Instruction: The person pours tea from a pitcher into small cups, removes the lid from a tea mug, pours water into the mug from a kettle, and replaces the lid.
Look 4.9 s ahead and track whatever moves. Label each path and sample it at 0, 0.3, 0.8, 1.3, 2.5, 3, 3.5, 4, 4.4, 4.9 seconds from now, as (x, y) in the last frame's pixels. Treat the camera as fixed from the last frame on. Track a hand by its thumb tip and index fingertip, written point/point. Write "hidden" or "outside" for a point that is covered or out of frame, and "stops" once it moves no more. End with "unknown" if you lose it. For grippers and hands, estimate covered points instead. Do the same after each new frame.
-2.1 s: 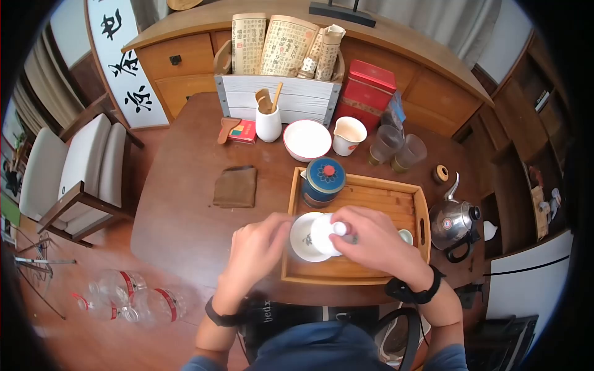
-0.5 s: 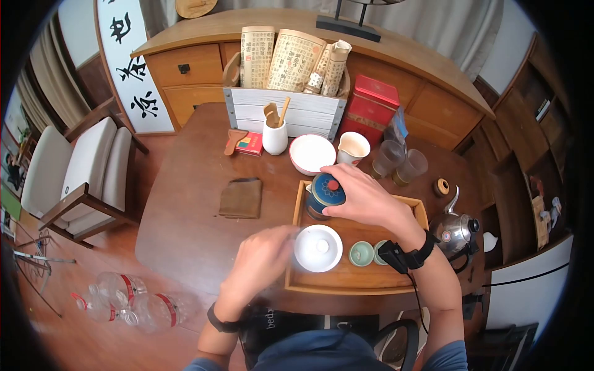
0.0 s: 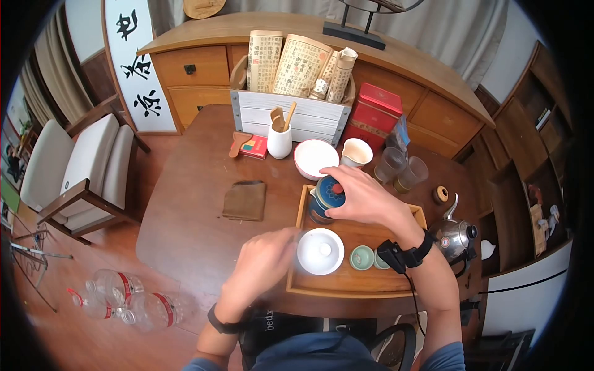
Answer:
blue lid with red knob: (332, 191) (344, 178) (345, 176) (356, 163) (390, 180) (393, 210) (399, 212) stops
blue ceramic tea infuser: (326, 201) (334, 190) (336, 187) (343, 177) (373, 189) (385, 216) hidden hidden hidden hidden
blue ceramic pitcher with cream interior: (321, 211) (321, 211) (321, 211) (321, 211) (321, 211) (321, 211) (321, 211) (330, 199) (335, 197) (393, 217)
left hand: (294, 245)/(296, 230) (291, 245)/(294, 229) (292, 237)/(296, 218) (332, 155)/(322, 137) (339, 193)/(335, 171) (317, 215)/(315, 196) (312, 216)/(304, 196) (312, 221)/(306, 198) (317, 220)/(309, 193) (363, 251)/(372, 212)
right hand: (331, 210)/(326, 173) (339, 200)/(335, 155) (343, 198)/(335, 152) (350, 187)/(341, 132) (377, 201)/(372, 152) (388, 227)/(387, 191) (376, 228)/(382, 186) (333, 222)/(339, 185) (330, 221)/(333, 186) (379, 243)/(393, 195)

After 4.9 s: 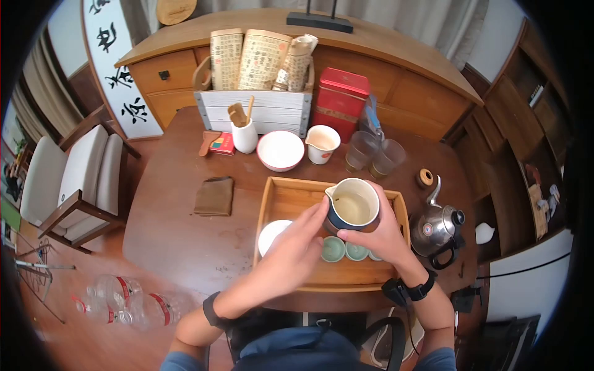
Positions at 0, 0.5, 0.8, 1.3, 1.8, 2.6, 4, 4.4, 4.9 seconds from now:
blue ceramic pitcher with cream interior: (354, 205) (411, 255) (418, 261) (419, 259) (421, 259) (405, 255) (395, 254) (378, 254) (382, 254)
left hand: (317, 243)/(325, 201) (347, 261)/(352, 227) (344, 265)/(352, 231) (328, 261)/(336, 233) (324, 261)/(331, 236) (319, 256)/(326, 226) (289, 260)/(288, 220) stops
right hand: (336, 234)/(353, 181) (393, 275)/(417, 235) (401, 280)/(423, 243) (404, 279)/(424, 243) (408, 279)/(428, 241) (390, 278)/(409, 235) (381, 281)/(398, 232) (367, 280)/(380, 233) (371, 280)/(384, 231)

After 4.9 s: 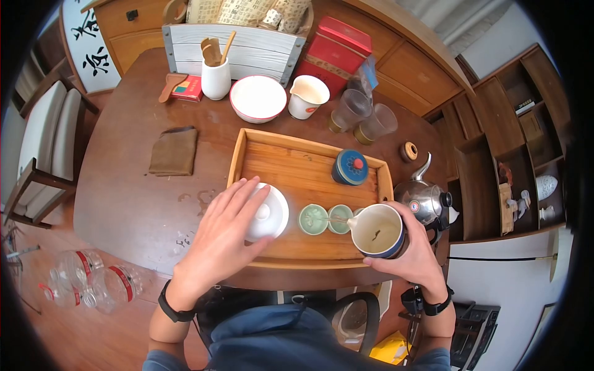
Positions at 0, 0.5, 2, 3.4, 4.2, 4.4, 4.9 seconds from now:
blue lid with red knob: (353, 166) (353, 166) (355, 166) (350, 151) (272, 135) stops
blue ceramic tea infuser: (343, 176) (343, 176) (343, 176) (337, 160) (262, 147) (264, 148) (270, 155)
blue ceramic pitcher with cream interior: (379, 232) (386, 183) (265, 158) stops
right hand: (365, 262)/(381, 206) (367, 217)/(389, 145) (347, 184)/(355, 146) (339, 172)/(343, 118) (269, 160)/(260, 101) (268, 167)/(264, 108) (257, 226)/(261, 199)

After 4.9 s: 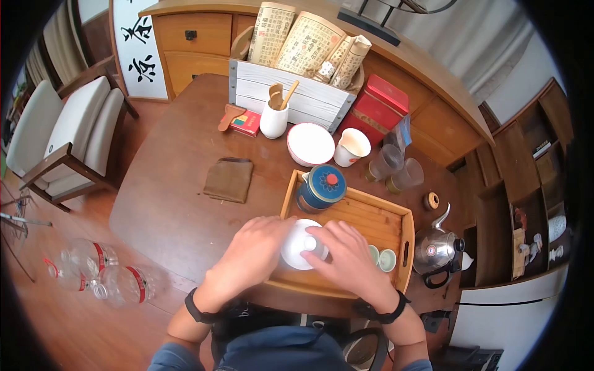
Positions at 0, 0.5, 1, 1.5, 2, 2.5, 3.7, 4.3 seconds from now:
white porcelain gaiwan lid: (305, 244) (305, 242) (374, 209) stops
small celadon teacup: (387, 261) (387, 261) (387, 261) (387, 261) (387, 261) (390, 263) (340, 252) (328, 240)
right hand: (305, 254)/(312, 233) (303, 248)/(313, 239) (375, 207)/(381, 202) (376, 215)/(384, 205) (385, 268)/(396, 247) (381, 273)/(395, 252) (331, 273)/(337, 234) (326, 257)/(329, 221)

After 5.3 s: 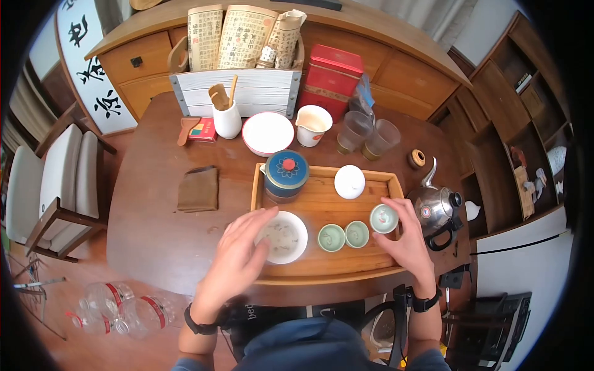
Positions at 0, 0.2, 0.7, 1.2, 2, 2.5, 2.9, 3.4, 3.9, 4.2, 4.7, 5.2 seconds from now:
small celadon teacup: (383, 219) (389, 228) (381, 232) stops
small celadon teacup: (356, 234) (356, 234) (356, 234) (358, 234) (328, 241) (294, 234) (281, 224) (328, 223) (363, 234) (363, 236) hidden hidden
left hand: (264, 242)/(274, 209) (266, 242)/(275, 212) (266, 242)/(274, 212) (265, 241)/(272, 211) (271, 246)/(282, 222) (267, 246)/(279, 213) (254, 245)/(263, 205) (261, 247)/(271, 212) (247, 220)/(255, 198) (246, 220)/(255, 198) (236, 222)/(244, 198) (269, 227)/(280, 211)
right hand: (378, 236)/(383, 199) (385, 243)/(391, 213) (378, 248)/(383, 219) (353, 253)/(358, 218) (328, 260)/(328, 220) (303, 250)/(293, 213) (301, 234)/(276, 206) (328, 240)/(330, 200) (360, 252)/(363, 221) (360, 253)/(362, 222) (333, 254)/(334, 223) (334, 249)/(333, 213)

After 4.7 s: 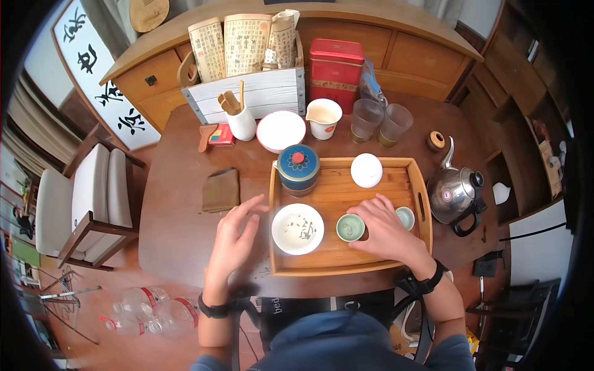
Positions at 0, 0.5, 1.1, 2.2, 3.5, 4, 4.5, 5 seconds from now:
blue lid with red knob: (298, 161) (298, 161) (298, 161) (298, 161) (297, 143) (222, 177) (231, 193) (233, 195)
small celadon teacup: (350, 227) (343, 217) (301, 209) (353, 226) stops
stainless steel gooseneck kettle: (455, 194) (455, 194) (455, 194) (455, 194) (455, 194) (455, 195) (471, 183) (417, 175)
left hand: (253, 216)/(259, 194) (280, 218)/(291, 203) (274, 202)/(283, 198) (268, 219)/(272, 203) (293, 145)/(287, 137) (212, 175)/(224, 172) (217, 194)/(227, 189) (216, 195)/(228, 188)
right hand: (352, 244)/(351, 213) (348, 237)/(345, 202) (320, 217)/(294, 198) (357, 243)/(355, 216) (489, 204)/(474, 208) (490, 204)/(471, 211) (512, 195)/(497, 213) (485, 132)/(480, 172)

